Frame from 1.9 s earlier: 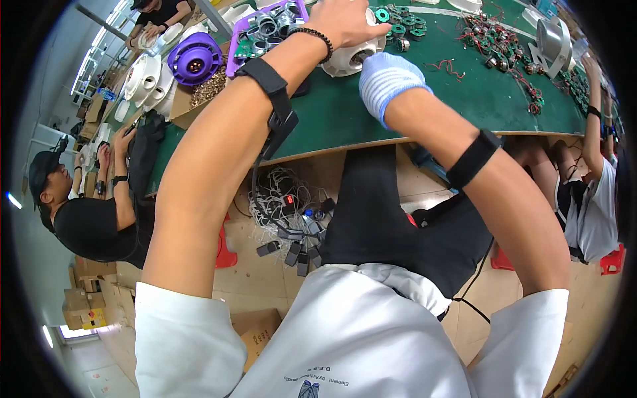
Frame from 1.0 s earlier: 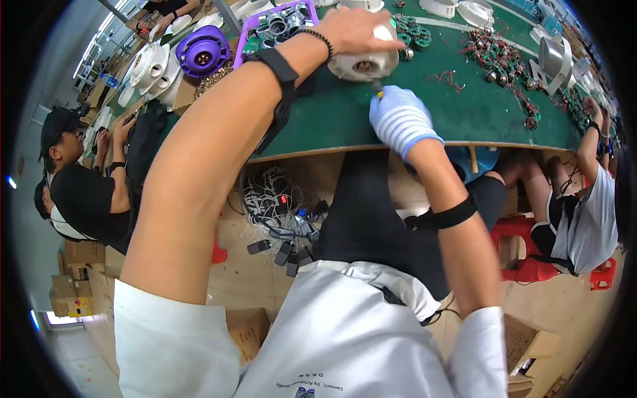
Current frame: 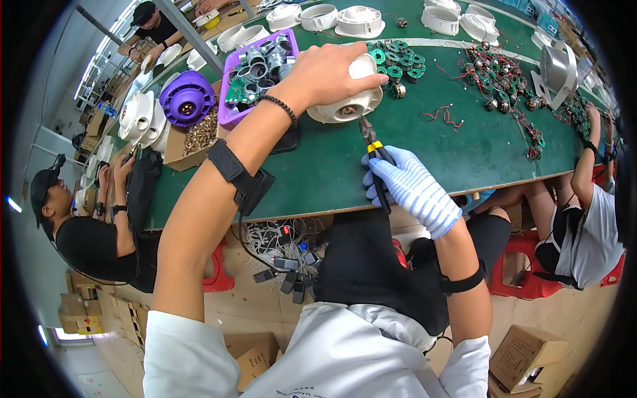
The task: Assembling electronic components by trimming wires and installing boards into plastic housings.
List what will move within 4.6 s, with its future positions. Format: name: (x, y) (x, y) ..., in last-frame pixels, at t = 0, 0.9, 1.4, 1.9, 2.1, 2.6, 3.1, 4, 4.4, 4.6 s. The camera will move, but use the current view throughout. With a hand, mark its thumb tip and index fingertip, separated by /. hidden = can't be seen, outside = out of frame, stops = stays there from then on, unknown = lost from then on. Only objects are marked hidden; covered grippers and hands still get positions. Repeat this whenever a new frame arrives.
white plastic fan housing: (347, 99) (353, 108) (365, 125) (370, 131) (370, 135) (368, 130) (364, 131) (369, 130) (357, 103) (349, 93)
yellow and black cutting pliers: (374, 146) (367, 128) (369, 132) (374, 137) (374, 145) (379, 145) (381, 144) (374, 165) (478, 228) (496, 173)
motor stator with green board: (348, 110) (348, 110) (348, 110) (348, 110) (348, 110) (348, 110) (348, 110) (355, 143) (488, 201) (506, 143)
left hand: (384, 83)/(358, 63) (386, 83)/(363, 53) (394, 87)/(371, 52) (398, 90)/(374, 54) (401, 95)/(377, 57) (408, 95)/(385, 58) (404, 98)/(380, 63) (393, 78)/(367, 47) (391, 91)/(363, 63) (382, 96)/(353, 69)
right hand: (368, 161)/(364, 166) (358, 135)/(360, 151) (367, 138)/(366, 153) (363, 147)/(361, 160) (364, 144)/(359, 164) (366, 149)/(362, 166) (373, 154)/(373, 165) (370, 181)/(374, 183) (469, 221)/(462, 222) (481, 165)/(475, 165)

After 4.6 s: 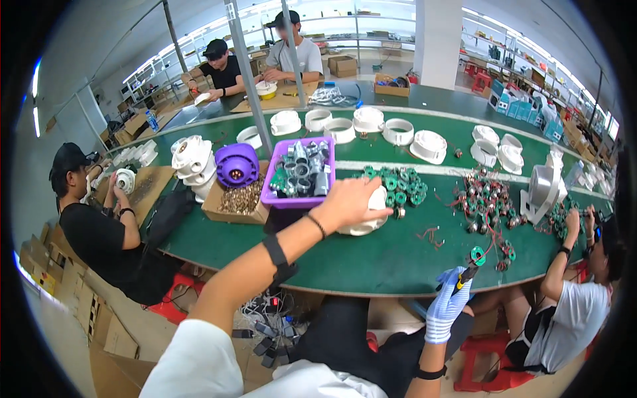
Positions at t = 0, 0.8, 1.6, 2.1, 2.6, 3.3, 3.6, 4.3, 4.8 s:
white plastic fan housing: (365, 215) (361, 135) (383, 137) stops
yellow and black cutting pliers: (463, 280) (462, 271) (453, 284) (446, 287) (448, 278) (439, 254) (409, 253) (420, 253) (419, 254)
motor stator with green board: (477, 257) (475, 251) (469, 262) (464, 267) (464, 257) (446, 227) (407, 212) (400, 226) (403, 230)
copper motor stator with wire: (458, 153) (458, 153) (458, 153) (458, 153) (490, 168) (495, 158) hidden hidden hidden
left hand: (388, 214)/(373, 188) (349, 126)/(345, 132) (381, 144)/(385, 136) (468, 170)/(482, 164) (491, 157)/(501, 147) (441, 232)/(449, 211) (403, 226)/(409, 211) (394, 238)/(394, 227) (395, 237)/(398, 230)
right hand: (452, 273)/(448, 273) (453, 265)/(450, 265) (446, 273)/(436, 275) (441, 276)/(432, 278) (440, 270)/(440, 266) (431, 251)/(426, 255) (401, 258)/(402, 255) (421, 261)/(426, 243) (419, 263)/(424, 244)

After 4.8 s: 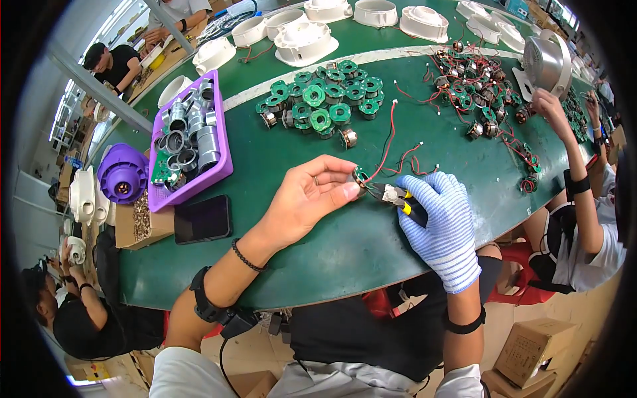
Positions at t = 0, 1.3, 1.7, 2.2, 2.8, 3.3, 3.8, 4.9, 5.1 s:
yellow and black cutting pliers: (402, 199) (403, 204) (403, 202) (405, 203) (406, 203) (424, 184) (437, 177) (473, 185) (481, 196)
motor stator with green board: (359, 179) (356, 192) (360, 195) (359, 195) (361, 198) (359, 193) (310, 142) hidden hidden
bunch of red wire scraps: (411, 161) (411, 161) (411, 161) (411, 161) (411, 161) (411, 161) (411, 161) (416, 170) (425, 177)
left hand: (351, 190)/(354, 170) (352, 183)/(364, 185) (356, 187)/(368, 186) (356, 186)/(368, 187) (358, 191)/(369, 188) (356, 185)/(367, 185) (317, 152)/(311, 128) (400, 184)/(412, 153) (401, 174)/(406, 170)
right hand: (405, 213)/(405, 182) (405, 210)/(411, 187) (406, 210)/(410, 185) (405, 211)/(409, 185) (406, 211)/(411, 188) (419, 194)/(429, 172) (429, 188)/(445, 164) (461, 178)/(472, 170) (473, 179)/(478, 175)

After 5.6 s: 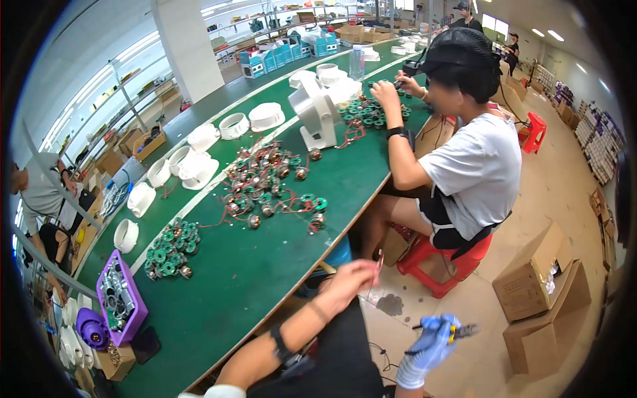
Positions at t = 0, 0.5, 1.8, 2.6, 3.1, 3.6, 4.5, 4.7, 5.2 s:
yellow and black cutting pliers: (454, 333) (419, 339) (192, 301) (178, 324) (163, 300) (196, 260) hidden hidden (302, 265)
left hand: (374, 272)/(378, 267) (360, 220)/(362, 218) (173, 356)/(186, 326) (207, 371)/(211, 336) (196, 349)/(205, 315) (234, 318)/(223, 281) (171, 157)/(173, 149) (170, 153)/(172, 146) (138, 164)/(141, 159)
right hand: (445, 323)/(444, 319) (412, 334)/(408, 331) (186, 291)/(184, 310) (171, 314)/(174, 339) (160, 283)/(164, 310) (179, 253)/(184, 266) (382, 139)/(380, 135) (382, 151)/(380, 147) (280, 271)/(288, 257)

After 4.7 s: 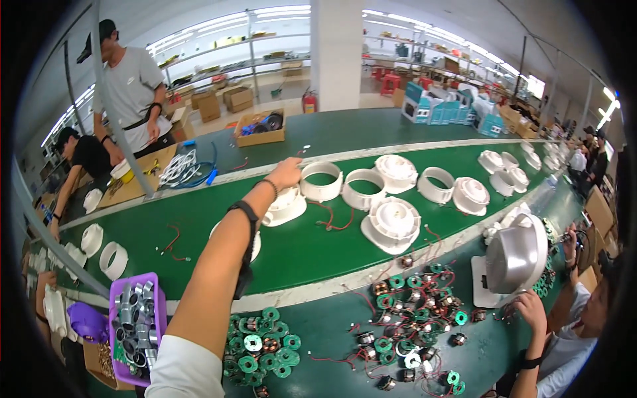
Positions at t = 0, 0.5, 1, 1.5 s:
green ring circuit board with wire: hidden (298, 265) outside outside
left hand: (296, 168)/(301, 158) (271, 236)/(278, 223) outside outside/(285, 396)
right hand: (515, 311)/(516, 306) outside outside outside

